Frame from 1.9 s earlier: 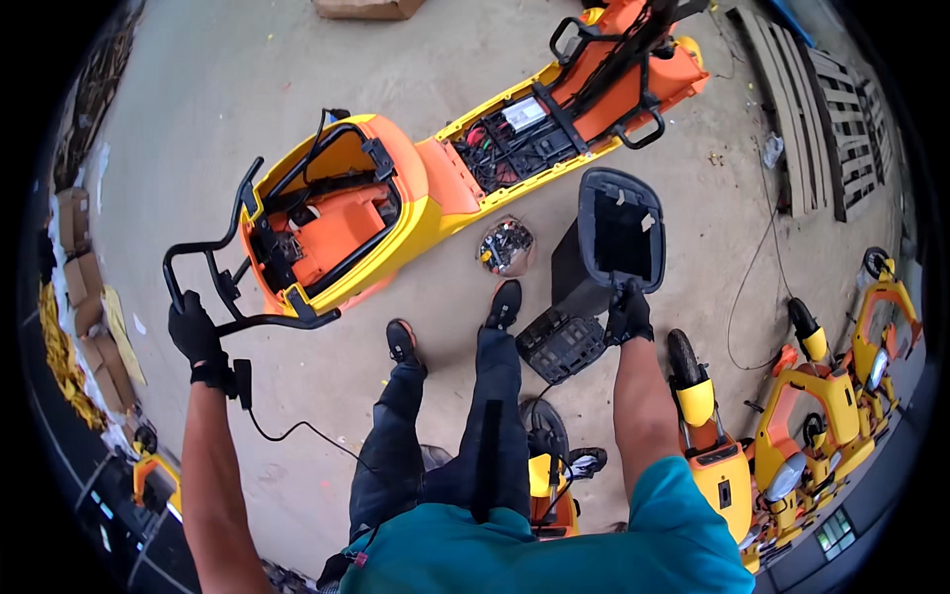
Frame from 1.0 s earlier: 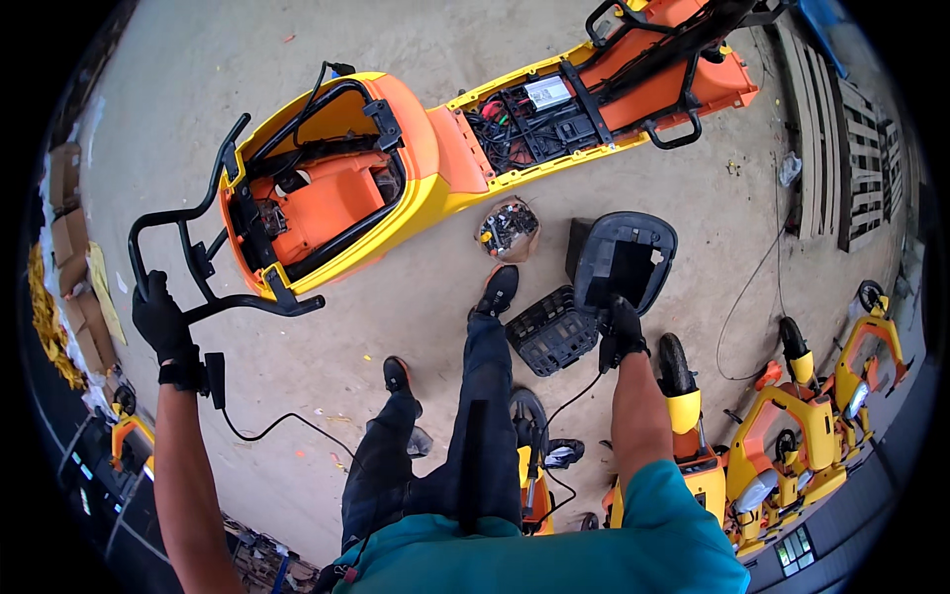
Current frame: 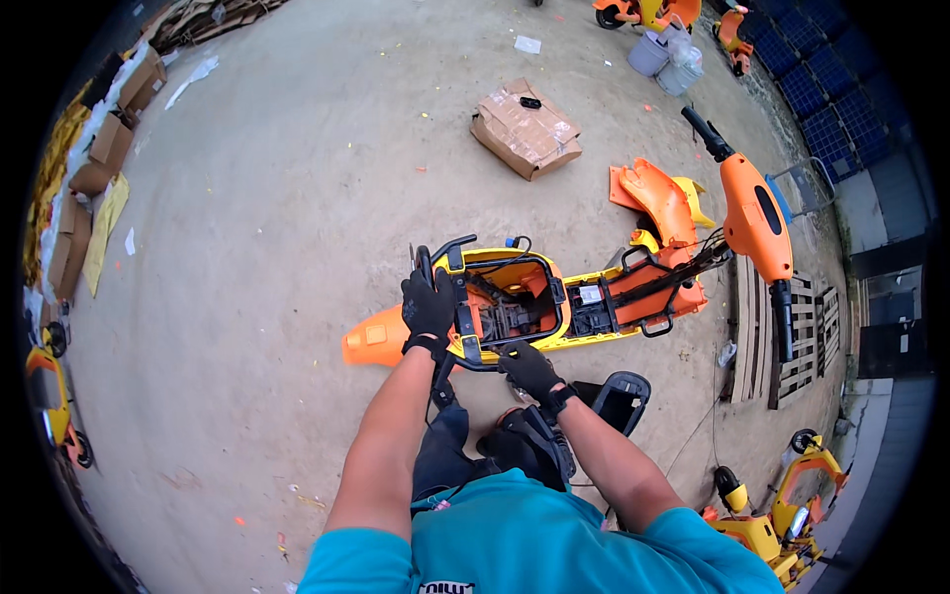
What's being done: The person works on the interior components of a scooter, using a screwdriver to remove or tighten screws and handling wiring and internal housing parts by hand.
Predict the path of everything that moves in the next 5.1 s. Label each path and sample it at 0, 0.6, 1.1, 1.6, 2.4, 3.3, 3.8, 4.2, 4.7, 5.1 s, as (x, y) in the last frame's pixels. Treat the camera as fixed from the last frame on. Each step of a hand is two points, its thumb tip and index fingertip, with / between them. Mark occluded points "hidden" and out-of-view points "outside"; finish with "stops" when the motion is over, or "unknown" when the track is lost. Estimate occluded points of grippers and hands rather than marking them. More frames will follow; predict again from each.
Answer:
slim metal screwdriver tool: (413, 261) (419, 261) hidden hidden (418, 265) (480, 350) (501, 345) stops
left hand: (443, 273)/(426, 274) (446, 279)/(427, 258) (452, 275)/(438, 262) (451, 282)/(440, 260) (442, 279)/(426, 259) (487, 367)/(480, 338) (476, 343)/(477, 331) (469, 346)/(469, 335) stops
right hand: (503, 360)/(502, 357) (480, 348)/(487, 340) (477, 314)/(473, 298) (474, 309)/(476, 299) (500, 314)/(497, 290) (544, 350)/(532, 358) (515, 356)/(510, 354) stops

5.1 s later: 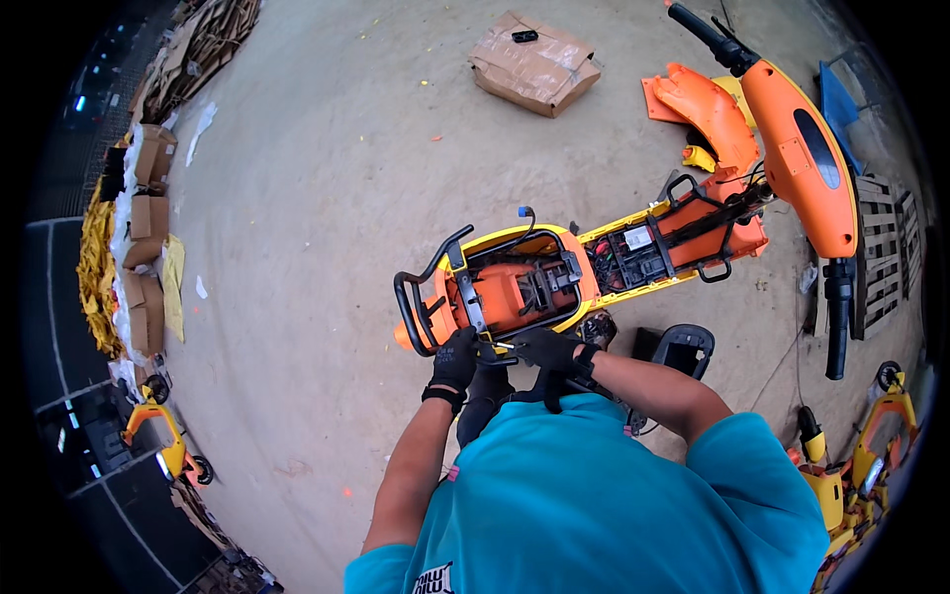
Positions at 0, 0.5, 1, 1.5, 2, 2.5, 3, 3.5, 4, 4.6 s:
slim metal screwdriver tool: (502, 345) (500, 337) (504, 334) (515, 326) hidden hidden hidden hidden (518, 274) (522, 284)
left hand: (471, 346)/(475, 332) (475, 344)/(479, 333) (484, 348)/(483, 338) (492, 341)/(490, 334) (506, 324)/(505, 321) (505, 331)/(505, 327) (505, 314)/(498, 298) (486, 309)/(479, 297) (497, 332)/(495, 338) (488, 336)/(486, 337)
right hand: (516, 354)/(515, 354) (515, 340)/(512, 333) (519, 321)/(521, 319) (523, 327)/(533, 312) (535, 319)/(544, 305) (540, 319)/(542, 307) (549, 299)/(545, 299) (450, 242)/(455, 249) (529, 254)/(524, 253) (542, 248)/(526, 261)

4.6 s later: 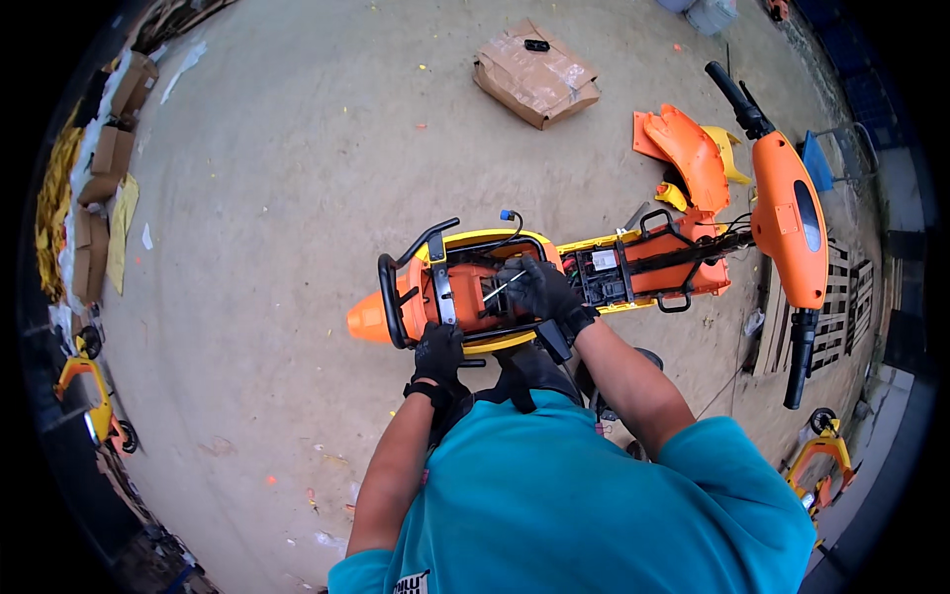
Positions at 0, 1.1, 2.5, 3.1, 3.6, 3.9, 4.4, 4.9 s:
slim metal screwdriver tool: (503, 287) (488, 309) (474, 312) (474, 313) (477, 307) (477, 312) stops
right hand: (529, 254)/(510, 264) (509, 285)/(499, 286) (481, 281)/(482, 284) (483, 287)/(482, 288) (472, 322)/(466, 317) (471, 332)/(468, 320) (478, 318)/(476, 318) (476, 311)/(469, 316)

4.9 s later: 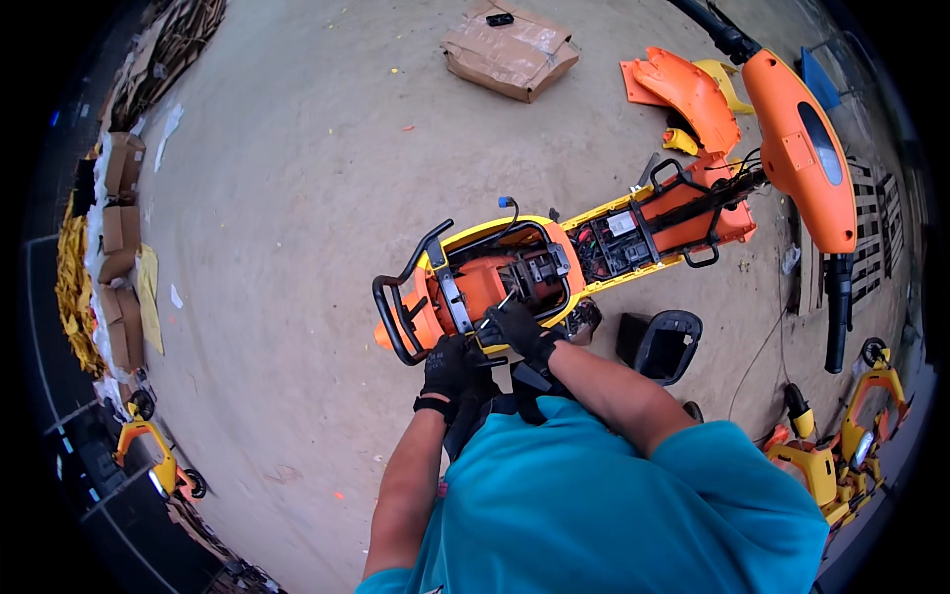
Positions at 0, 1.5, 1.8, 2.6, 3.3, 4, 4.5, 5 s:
slim metal screwdriver tool: (497, 309) (497, 307) (485, 311) (458, 321) (499, 263) (650, 301) (636, 292) (630, 291)
right hand: (489, 308)/(485, 315) (488, 309)/(482, 315) (478, 312)/(475, 318) (455, 322)/(457, 312) (486, 270)/(486, 282) (629, 306)/(629, 312) (619, 295)/(620, 300) (611, 303)/(613, 302)

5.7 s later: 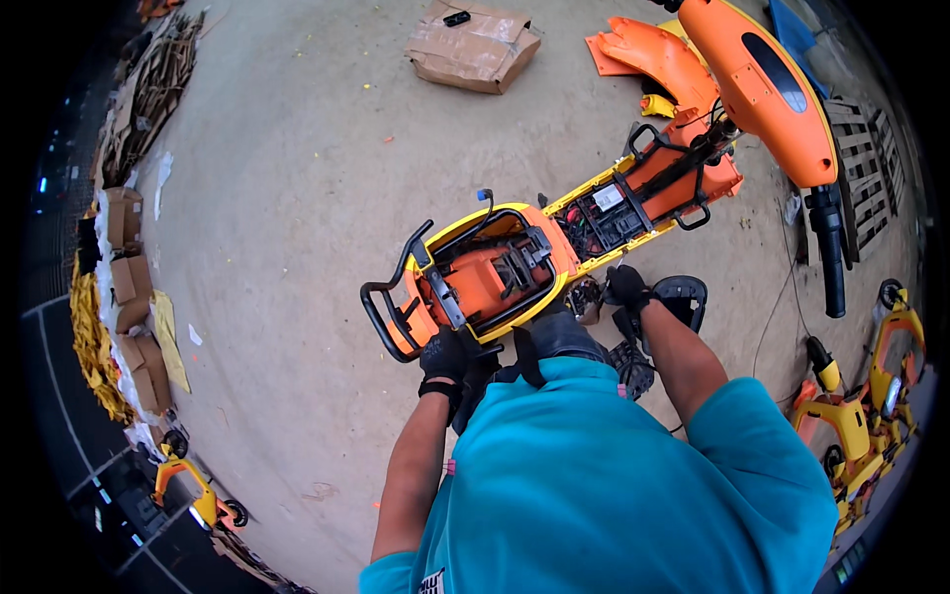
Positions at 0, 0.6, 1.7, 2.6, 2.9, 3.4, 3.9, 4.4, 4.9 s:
slim metal screwdriver tool: (607, 282) (603, 286) (603, 285) (596, 275) (599, 240) (499, 254) (476, 298) (476, 307) (480, 316)
left hand: (463, 336)/(455, 334) (461, 337)/(453, 337) (451, 346)/(456, 335) (465, 337)/(458, 339) (468, 333)/(462, 330) (459, 339)/(452, 328) (454, 347)/(447, 333) (452, 347)/(448, 331) (444, 352)/(445, 330)
right hand: (606, 269)/(610, 281) (604, 278)/(605, 280) (602, 269)/(603, 284) (597, 275)/(599, 271) (586, 273)/(588, 255) (492, 260)/(489, 265) (470, 300)/(466, 305) (472, 303)/(465, 313) (479, 311)/(471, 316)

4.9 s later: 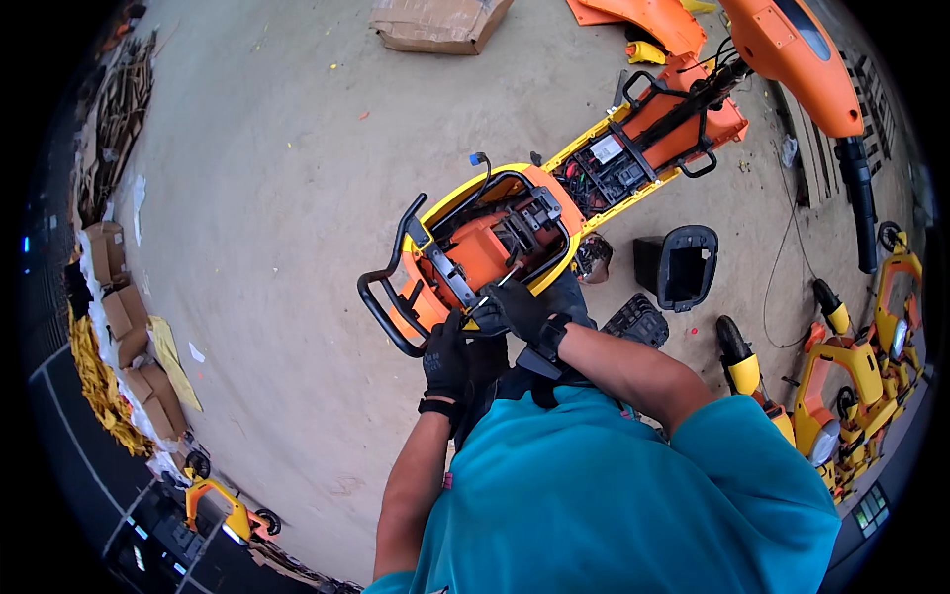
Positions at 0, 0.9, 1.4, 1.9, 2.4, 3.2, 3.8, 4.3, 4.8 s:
slim metal screwdriver tool: (491, 291) (481, 286) (451, 282) (445, 293) (448, 294) (448, 296) (440, 295) hidden hidden
left hand: (458, 337)/(456, 312) (469, 337)/(463, 329) (481, 340)/(471, 334) (485, 322)/(477, 313) (478, 317)/(475, 312) (480, 313)/(478, 307) (485, 315)/(473, 301) (489, 309)/(484, 299) (490, 303)/(491, 299)
right hand: (489, 286)/(481, 292) (474, 282)/(470, 292) (450, 295)/(458, 296) (457, 301)/(455, 297) (461, 304)/(453, 300) (455, 302)/(454, 302) (461, 306)/(453, 303) (459, 297)/(453, 296) (458, 286)/(454, 292)

